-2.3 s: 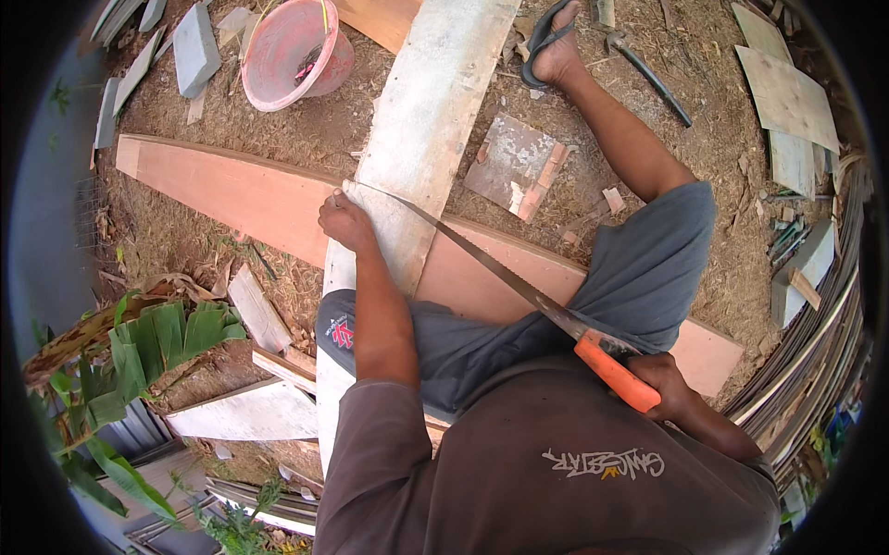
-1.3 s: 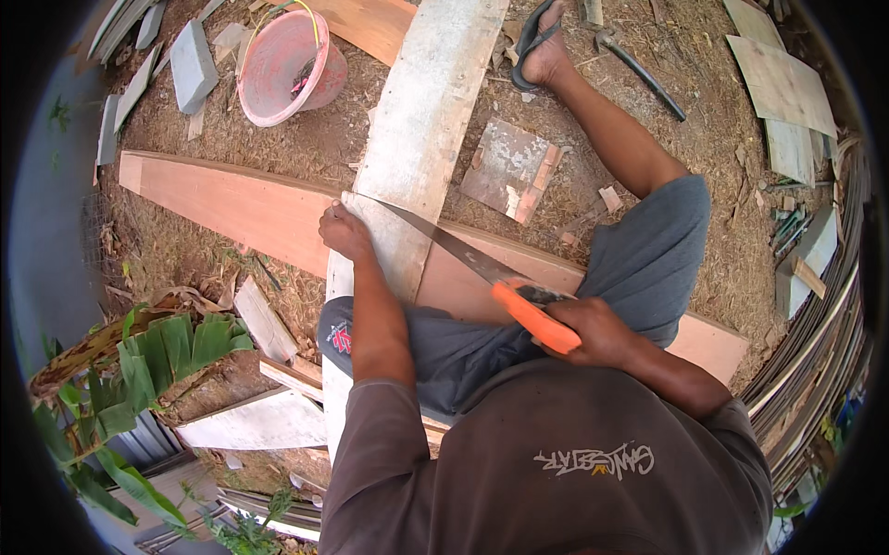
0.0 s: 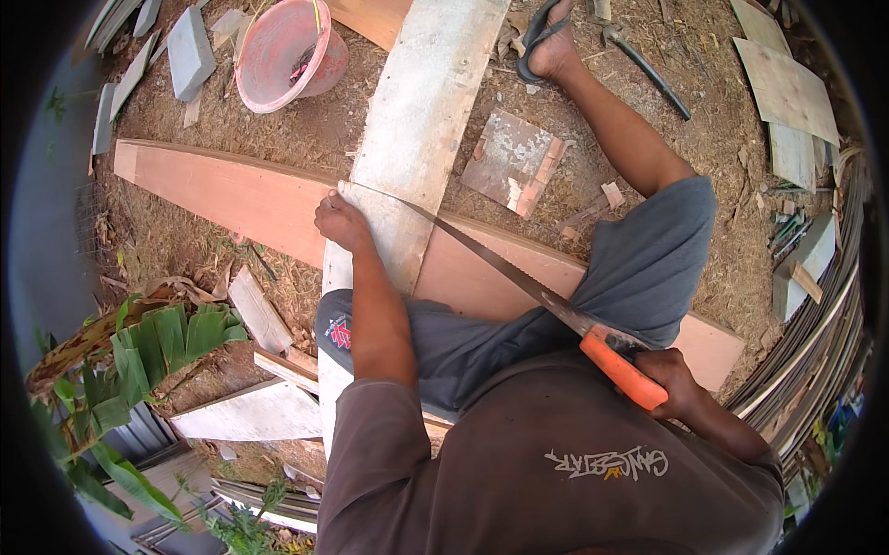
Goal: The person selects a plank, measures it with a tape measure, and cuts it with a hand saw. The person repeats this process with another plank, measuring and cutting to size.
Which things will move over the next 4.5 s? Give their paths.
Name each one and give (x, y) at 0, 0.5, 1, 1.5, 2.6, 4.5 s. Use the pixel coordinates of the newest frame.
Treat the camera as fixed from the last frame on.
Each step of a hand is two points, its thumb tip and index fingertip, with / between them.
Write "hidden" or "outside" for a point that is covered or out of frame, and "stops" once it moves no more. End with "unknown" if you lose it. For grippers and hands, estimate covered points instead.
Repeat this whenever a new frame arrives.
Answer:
hand saw with orange handle: (553, 305) (567, 298) (509, 261) (437, 228) (430, 208) (721, 190)
short plywood piece with one white face: (433, 97) (433, 97) (433, 97) (433, 97) (433, 97) (424, 81)
left hand: (335, 191)/(336, 200) (331, 193)/(332, 201) (331, 193)/(333, 201) (330, 194)/(331, 201) (331, 193)/(332, 198) (408, 139)/(416, 142)
right hand: (606, 381)/(613, 366) (619, 377)/(626, 362) (569, 339)/(577, 322) (498, 286)/(502, 270) (490, 263)/(497, 250) (680, 256)/(679, 244)

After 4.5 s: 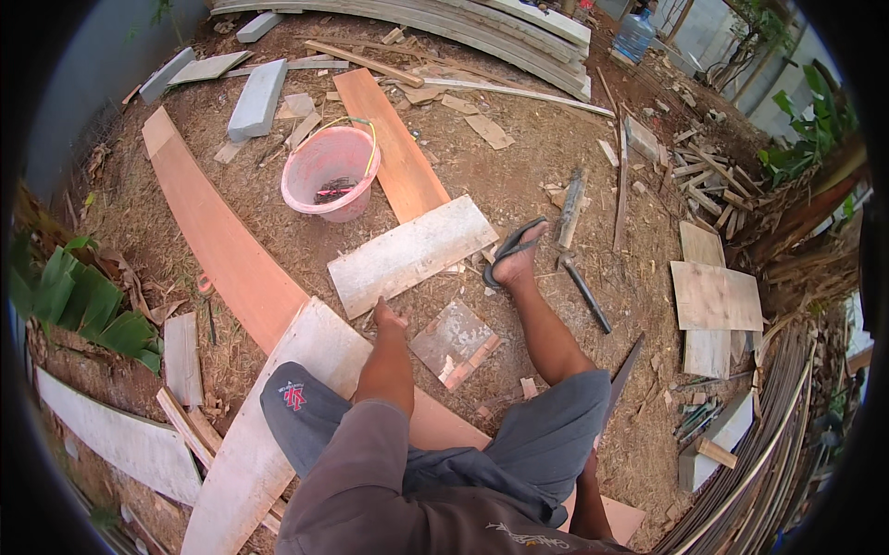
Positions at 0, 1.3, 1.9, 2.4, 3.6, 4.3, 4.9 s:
short plywood piece with one white face: (413, 255) (415, 310) (421, 325) (427, 325) (429, 355) (410, 324) (413, 280)
left hand: (379, 295)/(382, 301) (339, 281)/(350, 281) (354, 297)/(365, 300) (363, 294)/(372, 302) (359, 291)/(385, 280) (326, 275)/(347, 258) (324, 268)/(315, 257)
right hand: (581, 442)/(582, 434) (517, 302)/(529, 264) (470, 265)/(482, 254) (485, 274)/(482, 279) (455, 338)/(477, 316) (453, 352)/(463, 304) (453, 334)/(466, 306)

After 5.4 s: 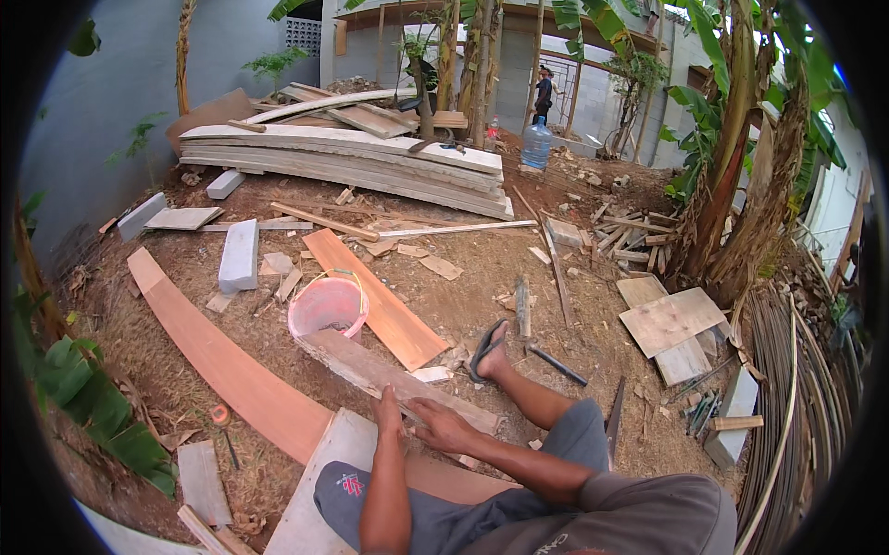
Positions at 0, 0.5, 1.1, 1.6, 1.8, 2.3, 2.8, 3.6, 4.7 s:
short plywood piece with one white face: (393, 384) (394, 387) (399, 382) (393, 381) (394, 381) (406, 397) (411, 415) (428, 413) (440, 410)
left hand: (391, 383)/(385, 382) (386, 382)/(380, 383) (395, 383)/(384, 381) (396, 381)/(388, 379) (401, 380)/(395, 381) (408, 383)/(407, 382) (414, 393)/(419, 396) (420, 399)/(407, 406) (463, 437)/(457, 413)
right hand: (416, 429)/(409, 399) (611, 436)/(627, 414) (607, 501)/(617, 493) (615, 492)/(615, 497) (616, 489)/(617, 496) (618, 488)/(617, 495) (621, 488)/(621, 495) (608, 494)/(611, 499) (616, 494)/(616, 500)

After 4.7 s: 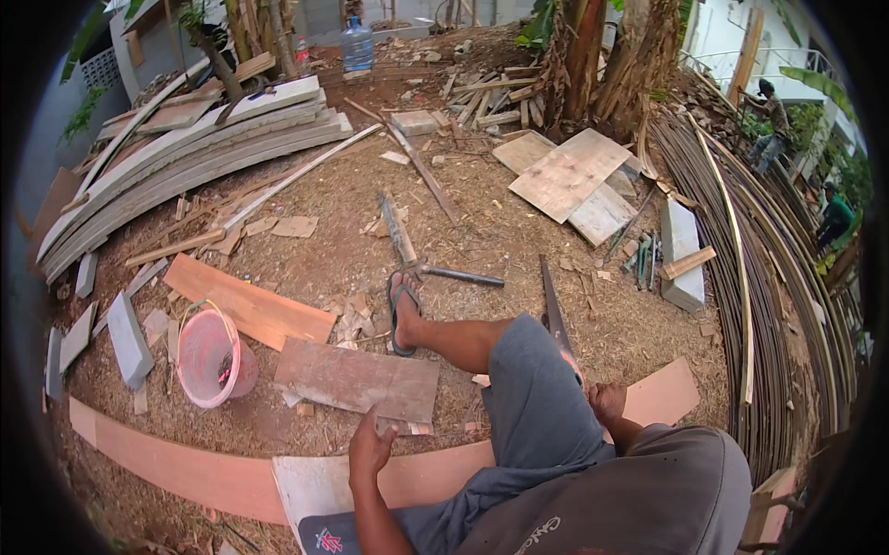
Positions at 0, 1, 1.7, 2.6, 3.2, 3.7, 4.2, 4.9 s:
left hand: (395, 430)/(375, 405) (361, 412)/(354, 393) (495, 413)/(491, 401) (488, 363)/(481, 352) (492, 356)/(483, 346) (492, 355)/(483, 345) stops
right hand: (592, 390)/(596, 394) (613, 375)/(619, 369) (619, 379)/(620, 381) (619, 382)/(621, 387) stops

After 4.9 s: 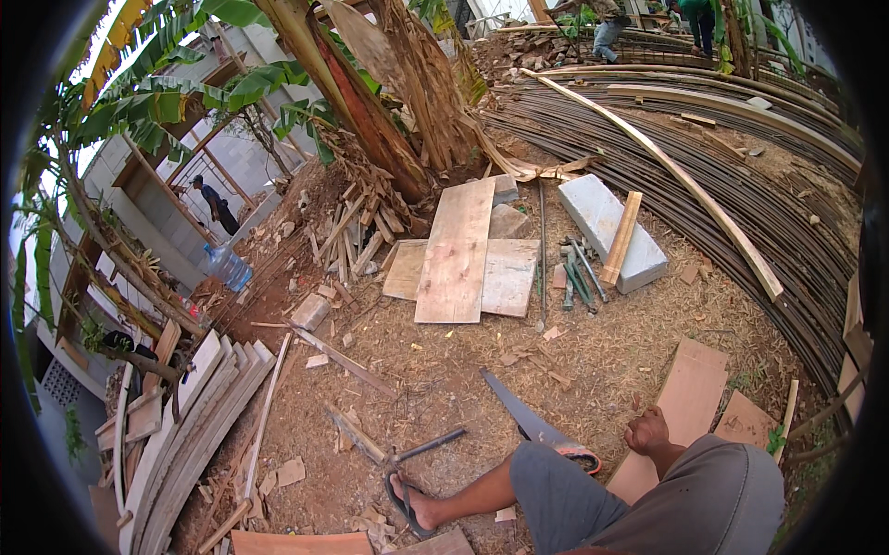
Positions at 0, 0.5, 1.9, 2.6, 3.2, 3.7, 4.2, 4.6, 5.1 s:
left hand: (484, 510)/(473, 501) (462, 511)/(450, 503) (542, 482)/(529, 473) (592, 496)/(585, 490) (562, 479)/(552, 478) (616, 522)/(611, 523) (524, 501)/(525, 497) (506, 533)/(506, 533) (532, 544)/(528, 548)

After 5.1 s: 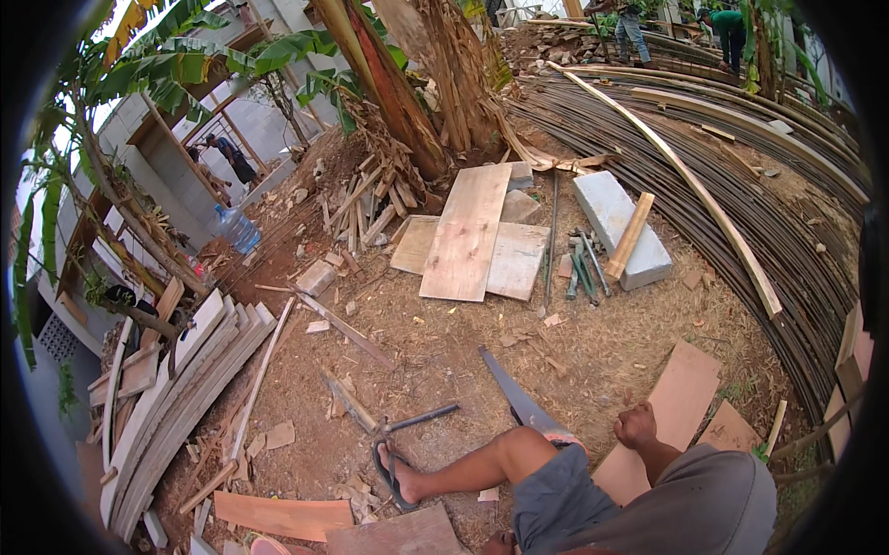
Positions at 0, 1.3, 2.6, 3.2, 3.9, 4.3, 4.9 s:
left hand: (511, 528)/(506, 532) (518, 527)/(511, 528) outside outside outside outside outside/(385, 552)
right hand: (618, 425)/(622, 425) (626, 413)/(628, 397) (614, 423)/(619, 422) (593, 419)/(595, 405) (256, 514)/(251, 496) outside/(339, 548) outside/(327, 553)

